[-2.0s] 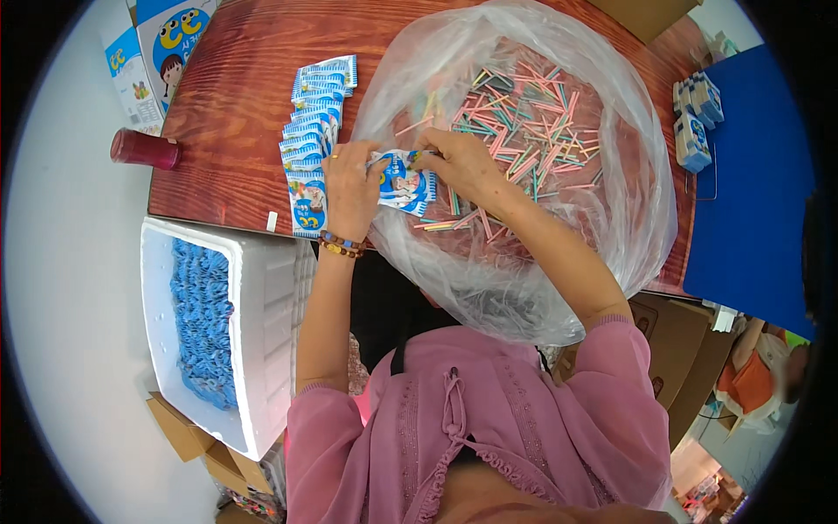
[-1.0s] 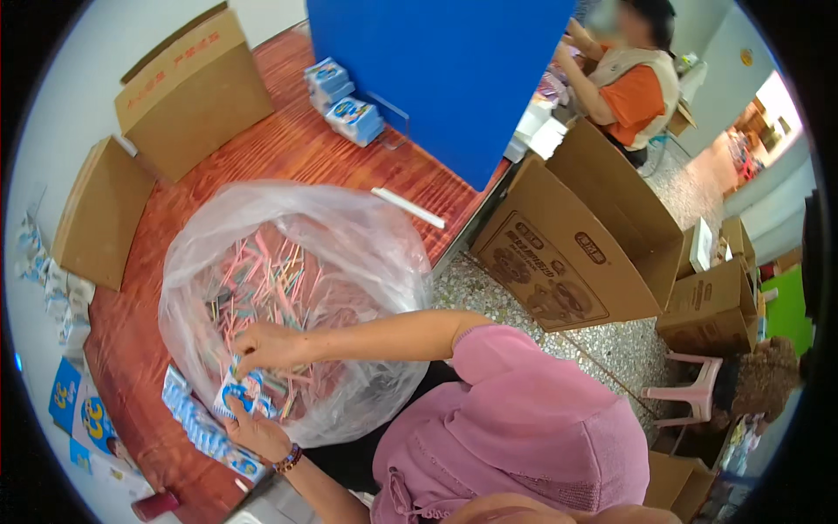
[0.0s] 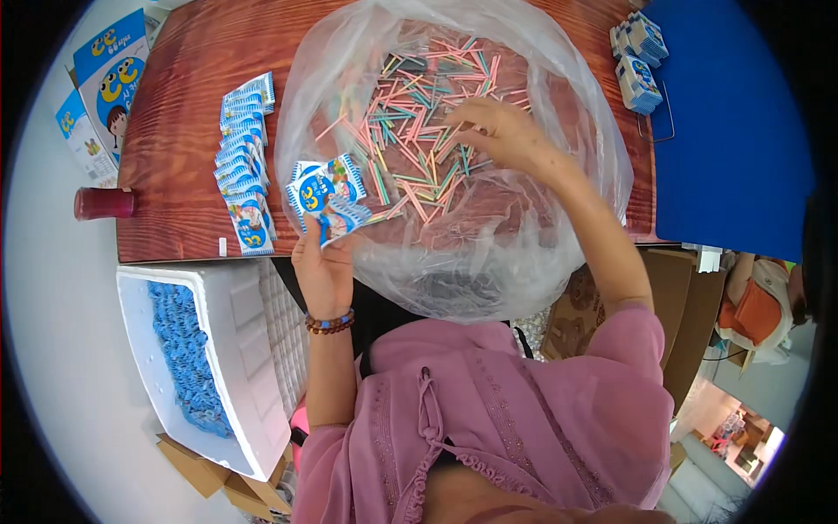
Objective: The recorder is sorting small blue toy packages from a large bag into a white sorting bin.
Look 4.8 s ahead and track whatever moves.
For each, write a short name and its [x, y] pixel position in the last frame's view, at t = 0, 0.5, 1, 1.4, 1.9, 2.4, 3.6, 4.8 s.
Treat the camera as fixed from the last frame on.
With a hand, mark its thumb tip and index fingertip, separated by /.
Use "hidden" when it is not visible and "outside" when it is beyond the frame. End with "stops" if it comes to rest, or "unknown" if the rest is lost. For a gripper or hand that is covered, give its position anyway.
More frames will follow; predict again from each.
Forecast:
blue and white cartoon packet: [337, 221] [333, 218] [334, 218] [331, 222] [334, 222] [332, 224] [333, 226] [353, 174]
bunch of pastel candy sticks: hidden hidden hidden hidden [421, 85] [429, 81] [416, 111] [393, 119]
left hand: [309, 219]/[323, 207] [303, 221]/[318, 207] [305, 219]/[321, 204] [304, 221]/[321, 206] [306, 220]/[322, 207] [306, 220]/[323, 208] [307, 222]/[323, 208] [329, 177]/[347, 168]
right hand: [456, 148]/[446, 135] [432, 134]/[424, 123] [420, 122]/[402, 94] [414, 118]/[409, 103] [413, 99]/[414, 86] [413, 91]/[407, 96] [410, 119]/[402, 111] [401, 108]/[377, 96]

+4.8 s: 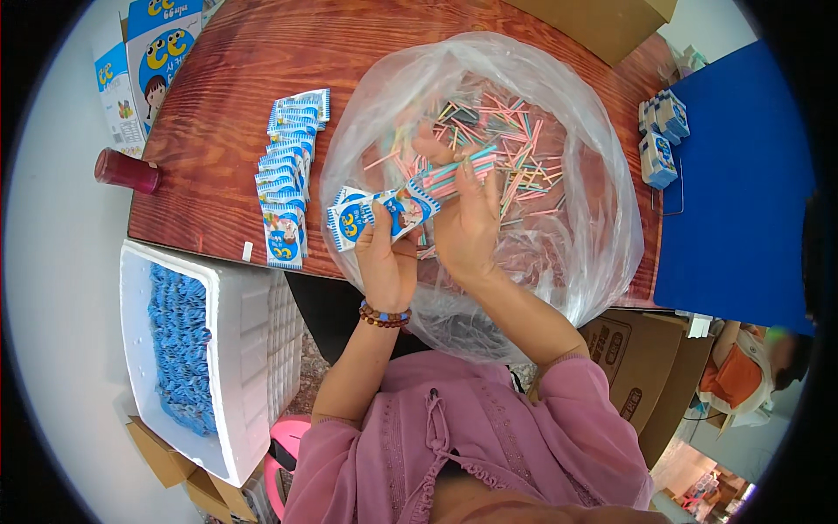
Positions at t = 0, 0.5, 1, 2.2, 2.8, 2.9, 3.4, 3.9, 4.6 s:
blue and white cartoon packet: [405, 211] [405, 206] [387, 204] [282, 234] [276, 227] stops
blue and white cartoon packet: [355, 220] [355, 220] [355, 220] [355, 220] [380, 221] [383, 218] [369, 212] [388, 213] [378, 215]
bunch of pastel candy sticks: [458, 170] [440, 174] hidden hidden hidden hidden hidden hidden hidden
left hand: [376, 208]/[394, 202] [377, 206]/[391, 196] [360, 203]/[383, 185] [288, 261]/[260, 251] [310, 252]/[277, 236] [309, 257]/[274, 241] [301, 258]/[272, 242] [374, 208]/[376, 203] [351, 207]/[363, 204]
right hand: [468, 162]/[447, 146] [445, 172]/[422, 164] [446, 168]/[414, 131] [284, 218]/[302, 207] [394, 215]/[401, 196] [397, 210]/[405, 198] [397, 190]/[396, 186] [413, 207]/[415, 207] [428, 207]/[426, 198]

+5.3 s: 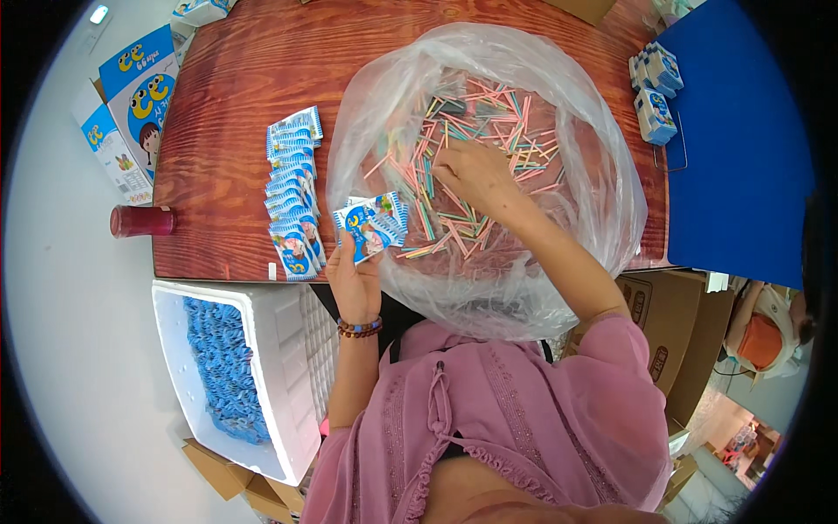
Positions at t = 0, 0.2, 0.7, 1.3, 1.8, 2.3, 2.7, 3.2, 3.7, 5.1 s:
blue and white cartoon packet: [371, 237] [371, 239] [368, 243] [368, 244] [371, 244] [373, 246] [376, 245] [382, 243] [388, 245] [414, 203]
bunch of pastel candy sticks: hidden hidden hidden hidden hidden hidden hidden [483, 128] [472, 148] [479, 153]
left hand: [343, 235]/[358, 229] [342, 239]/[354, 232] [337, 242]/[349, 234] [340, 241]/[352, 233] [344, 242]/[355, 234] [348, 240]/[358, 232] [348, 240]/[361, 229] [354, 240]/[363, 228] [359, 240]/[367, 229] [381, 201]/[400, 196]
right hand: [435, 175]/[444, 168] [421, 169]/[441, 160] [409, 168]/[425, 152] [458, 162]/[461, 155] [481, 164]/[479, 159] [471, 157]/[472, 145] [458, 155]/[457, 148] [469, 145]/[464, 145] [458, 153]/[456, 149] [486, 140]/[475, 135]

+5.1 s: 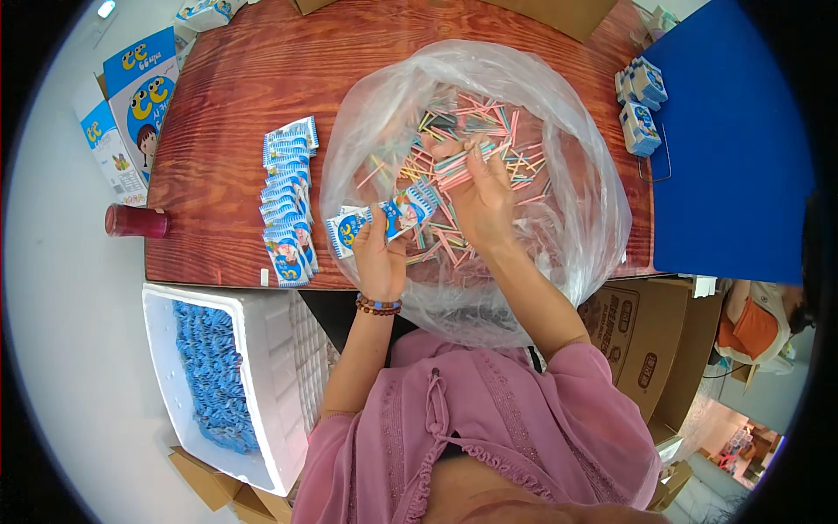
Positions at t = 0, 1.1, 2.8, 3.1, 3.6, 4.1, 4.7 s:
blue and white cartoon packet: [405, 212] [405, 211] [350, 220] [292, 258] [288, 256] stops
bunch of pastel candy sticks: [467, 162] [447, 180] hidden hidden hidden hidden hidden
left hand: [372, 210]/[390, 205] [374, 207]/[397, 194] [345, 226]/[342, 216] [298, 286]/[272, 280] [315, 269]/[281, 265] [340, 244]/[308, 230] [340, 212]/[332, 207]
right hand: [475, 150]/[464, 145] [460, 167]/[448, 160] [352, 214]/[348, 212] [293, 256]/[303, 246] [381, 221]/[393, 199] [381, 204]/[376, 201] [376, 201]/[372, 199]

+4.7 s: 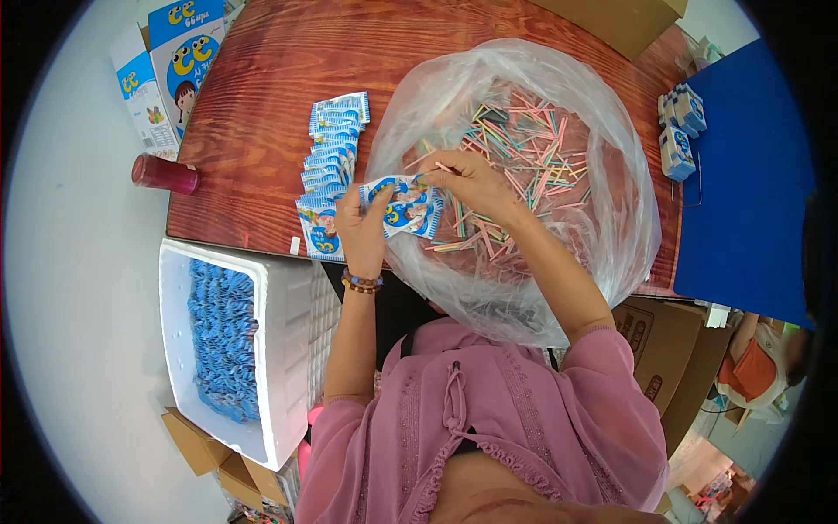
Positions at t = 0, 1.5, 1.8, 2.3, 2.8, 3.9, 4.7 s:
blue and white cartoon packet: [395, 196] [414, 212] [407, 214] [402, 216] [405, 219] [419, 220] [426, 222]
left hand: [386, 189]/[378, 183] [385, 213]/[396, 212] [380, 215]/[391, 213] [376, 216]/[387, 214] [380, 217]/[388, 214] [393, 218]/[398, 208] [397, 217]/[402, 207]
right hand: [424, 183]/[420, 181] [462, 134]/[462, 129] [447, 129]/[447, 127] [451, 145]/[472, 129] [469, 148]/[479, 135] [485, 151]/[482, 147] [488, 155]/[483, 155]

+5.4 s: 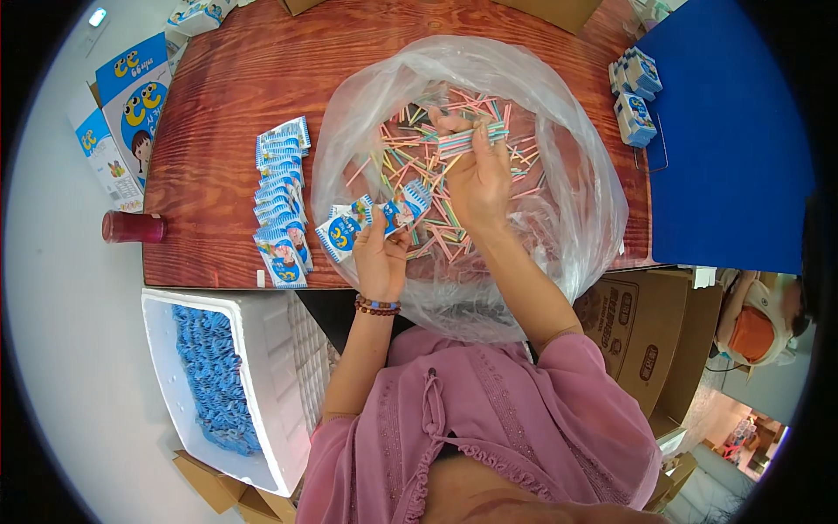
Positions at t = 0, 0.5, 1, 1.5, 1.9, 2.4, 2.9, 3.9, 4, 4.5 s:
blue and white cartoon packet: [399, 210] [397, 211] [393, 209] [364, 220] [369, 220] [369, 219] [374, 219] [355, 222] [354, 224] [286, 259]
bunch of pastel candy sticks: [469, 139] [443, 175] hidden hidden hidden hidden hidden hidden hidden hidden
single pink candy stick: hidden hidden hidden hidden [438, 154] [403, 178] [393, 183] hidden hidden hidden
left hand: [374, 211]/[384, 216] [378, 211]/[387, 208] [369, 211]/[382, 201] [343, 224]/[354, 211] [347, 226]/[359, 212] [346, 225]/[357, 211] [346, 226]/[355, 212] [336, 229]/[345, 216] [333, 236]/[340, 224] [320, 263]/[259, 265]
right hand: [481, 128]/[459, 122] [451, 166]/[437, 156] [419, 181]/[403, 160] [455, 155]/[460, 157] [449, 157]/[453, 160] [421, 170]/[417, 168] [401, 189]/[396, 183] [370, 225]/[363, 202] [360, 225]/[357, 205] [279, 253]/[279, 240]

